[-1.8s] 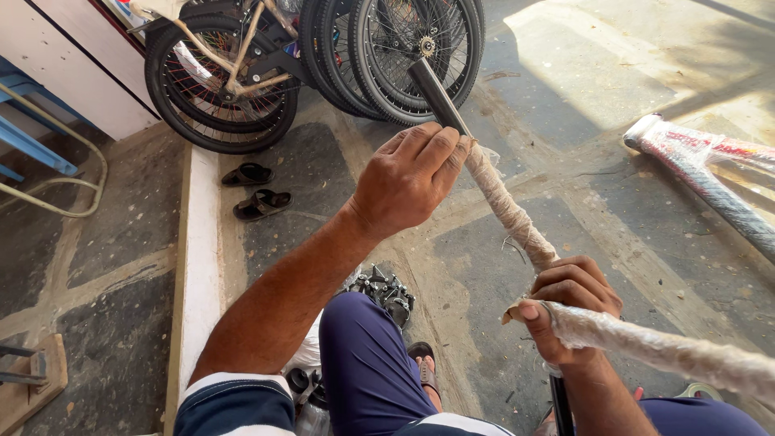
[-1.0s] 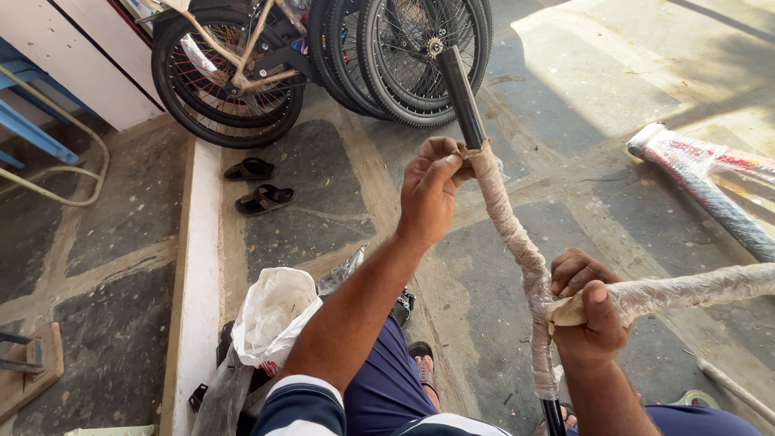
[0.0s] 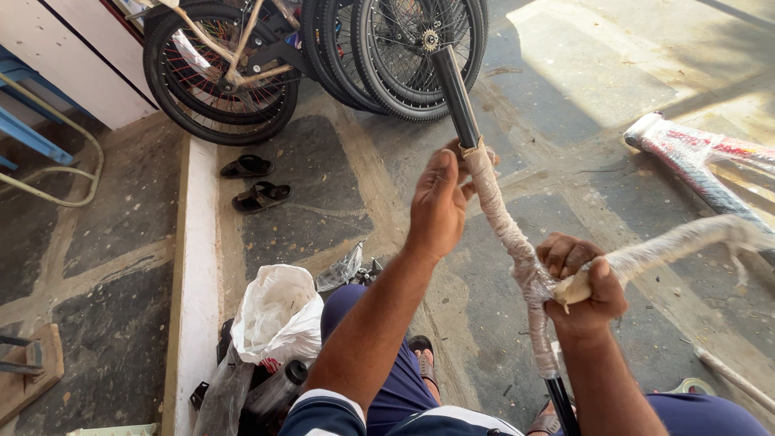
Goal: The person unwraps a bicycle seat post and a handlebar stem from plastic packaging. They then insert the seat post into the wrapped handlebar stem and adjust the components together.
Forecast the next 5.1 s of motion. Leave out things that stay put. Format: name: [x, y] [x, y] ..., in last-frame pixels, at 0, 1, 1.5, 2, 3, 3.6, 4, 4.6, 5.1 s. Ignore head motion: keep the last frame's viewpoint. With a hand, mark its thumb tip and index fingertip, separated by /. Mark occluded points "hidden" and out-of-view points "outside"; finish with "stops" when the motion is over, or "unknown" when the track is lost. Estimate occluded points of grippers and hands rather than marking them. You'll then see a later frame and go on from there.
wrapped handlebar with stem and bare black ends: [535, 281] [479, 293] [479, 301] [493, 307] [469, 290] [475, 292] [473, 296] [476, 295] [465, 278]
left hand: [454, 160]/[470, 148] [502, 304]/[488, 263] [504, 303]/[497, 267] [508, 306]/[504, 285] [495, 295]/[493, 279] [497, 295]/[494, 279] [501, 299]/[495, 286] [515, 301]/[506, 292] [489, 285]/[482, 268]
right hand: [599, 267]/[564, 283] [480, 299]/[476, 286] [481, 298]/[478, 284] [497, 267]/[494, 248] [508, 294]/[503, 288] [512, 292]/[513, 296] [499, 305]/[503, 306] [481, 320]/[487, 325] [502, 303]/[506, 296]

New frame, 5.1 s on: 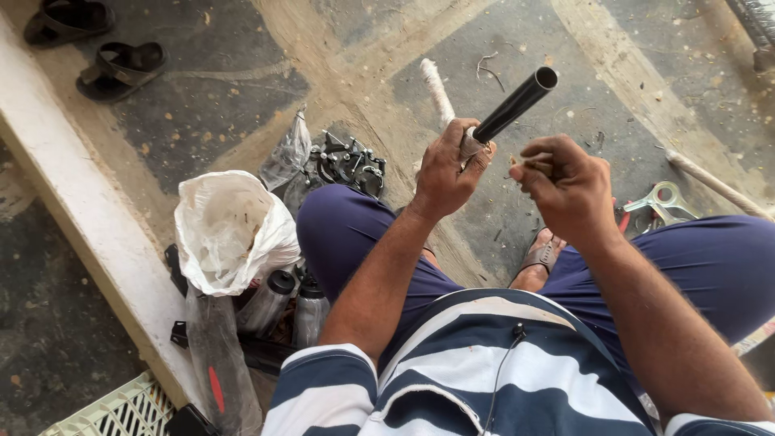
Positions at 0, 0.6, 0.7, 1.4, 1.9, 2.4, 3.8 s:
wrapped handlebar with stem and bare black ends: [460, 145] [462, 148] [461, 148] [460, 157] [447, 170] [455, 195] [493, 84]
left hand: [493, 148]/[481, 127] [485, 152]/[482, 129] [485, 153]/[483, 131] [455, 121]/[472, 123] [388, 128]/[400, 125] [222, 228]/[182, 229] [457, 132]/[429, 143]
right hand: [516, 170]/[520, 161] [490, 151]/[488, 145] [500, 144]/[494, 140] [467, 139]/[470, 125] [483, 147]/[484, 136] [538, 179]/[534, 166] [544, 117]/[535, 88]

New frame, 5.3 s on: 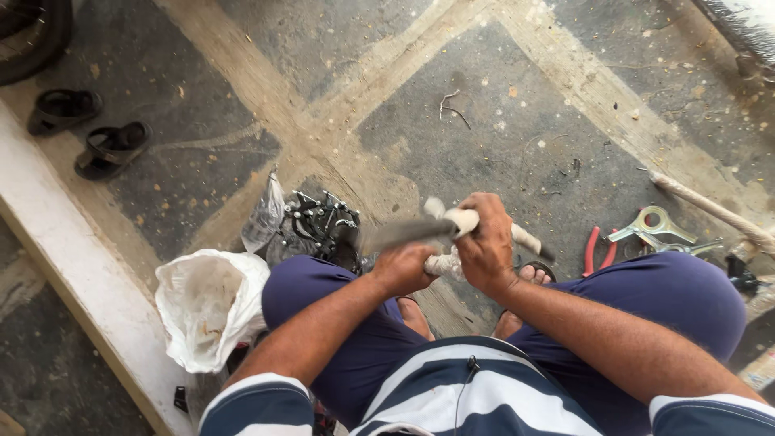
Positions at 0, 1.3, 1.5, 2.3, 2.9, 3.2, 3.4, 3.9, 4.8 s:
wrapped handlebar with stem and bare black ends: [466, 240] [455, 254] [473, 235] [466, 239] [502, 192] [528, 204] [525, 211] [535, 212] [514, 209]
left hand: [442, 273]/[442, 252] [431, 279]/[436, 262] [430, 246]/[417, 249] [446, 250]/[444, 245] [480, 220]/[466, 207] [390, 222]/[377, 186] [380, 207]/[393, 181] [387, 200]/[405, 211] [430, 224]/[436, 217]
right hand: [446, 221]/[460, 212] [449, 235]/[457, 223] [465, 197]/[471, 198] [446, 212]/[457, 202] [512, 134]/[507, 148] [561, 143]/[549, 159] [563, 150]/[548, 163] [573, 152]/[557, 172] [545, 148]/[528, 168]

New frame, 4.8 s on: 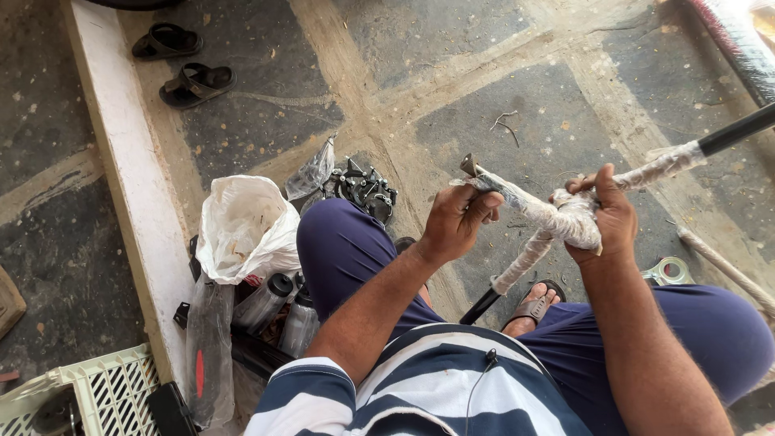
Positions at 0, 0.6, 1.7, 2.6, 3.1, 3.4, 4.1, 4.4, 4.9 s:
wrapped handlebar with stem and bare black ends: [575, 212] [581, 213] [575, 210] [587, 211] [594, 211] [602, 210] [582, 222] [572, 219] [577, 215]
left hand: [494, 201]/[498, 200] [489, 201]/[496, 202] [480, 194]/[479, 201] [273, 217]/[252, 201] [268, 191]/[251, 167] [406, 172]/[405, 154] [473, 179]/[474, 174] [480, 178]/[476, 179] [493, 192]/[481, 176]
right hand: [616, 166]/[593, 182] [632, 172]/[611, 185] [605, 179]/[607, 185] unknown

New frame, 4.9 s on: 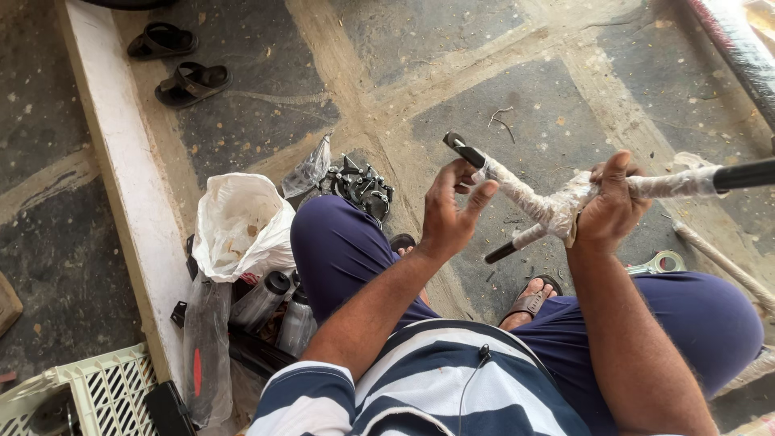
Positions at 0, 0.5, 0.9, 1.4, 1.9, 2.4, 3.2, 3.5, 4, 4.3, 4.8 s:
wrapped handlebar with stem and bare black ends: [569, 206] [566, 208] [576, 210] [575, 216] [586, 217] [576, 208] [582, 207] [567, 217] [566, 219] [545, 226] [531, 224]
left hand: [485, 182]/[474, 168] [490, 186]/[485, 194] [515, 213]/[501, 212] [489, 212]/[509, 206] [526, 202]/[524, 216] [514, 181]/[539, 184] [506, 174]/[517, 172] [535, 193]/[547, 200] [448, 193]/[442, 185] [483, 215]/[465, 213] [496, 237]/[488, 234]
right hand: [623, 157]/[610, 180] [618, 163]/[609, 185] [628, 166]/[622, 187] [617, 158]/[608, 182] [635, 153]/[614, 181] [646, 160]/[623, 183] [654, 170]/[626, 191] [633, 168]/[605, 187] [608, 167]/[602, 183] [563, 180]/[567, 195] [539, 176]/[541, 197]

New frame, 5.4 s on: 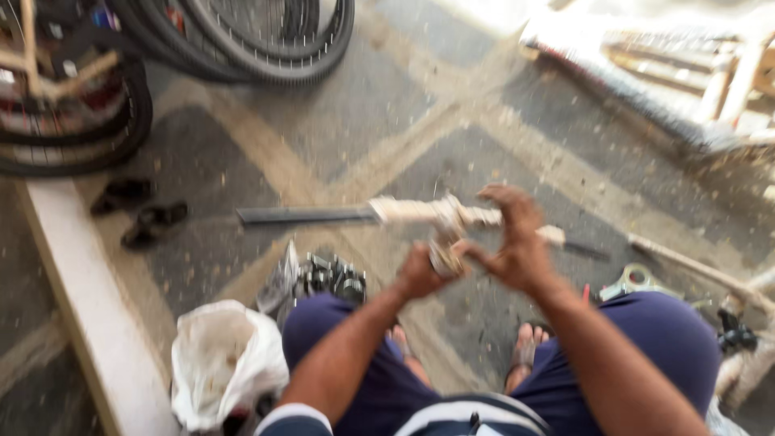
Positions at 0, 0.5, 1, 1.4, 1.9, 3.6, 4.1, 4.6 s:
wrapped handlebar with stem and bare black ends: [446, 216] [440, 199] [451, 234] [458, 245] [456, 248] [408, 205] stops
fully wrapped handlebar with stem: [745, 294] [745, 294] [745, 294] [745, 294] [745, 294] outside outside [667, 120]
left hand: [465, 273]/[455, 257] [436, 247]/[417, 225] [372, 240]/[364, 218] [364, 245]/[356, 240] [365, 228]/[360, 232] unknown
right hand: [461, 248]/[487, 199] [513, 258]/[537, 258] [524, 282]/[546, 279] [550, 291]/[558, 283] [547, 291]/[557, 283] [748, 301]/outside outside [660, 186]/[684, 189]

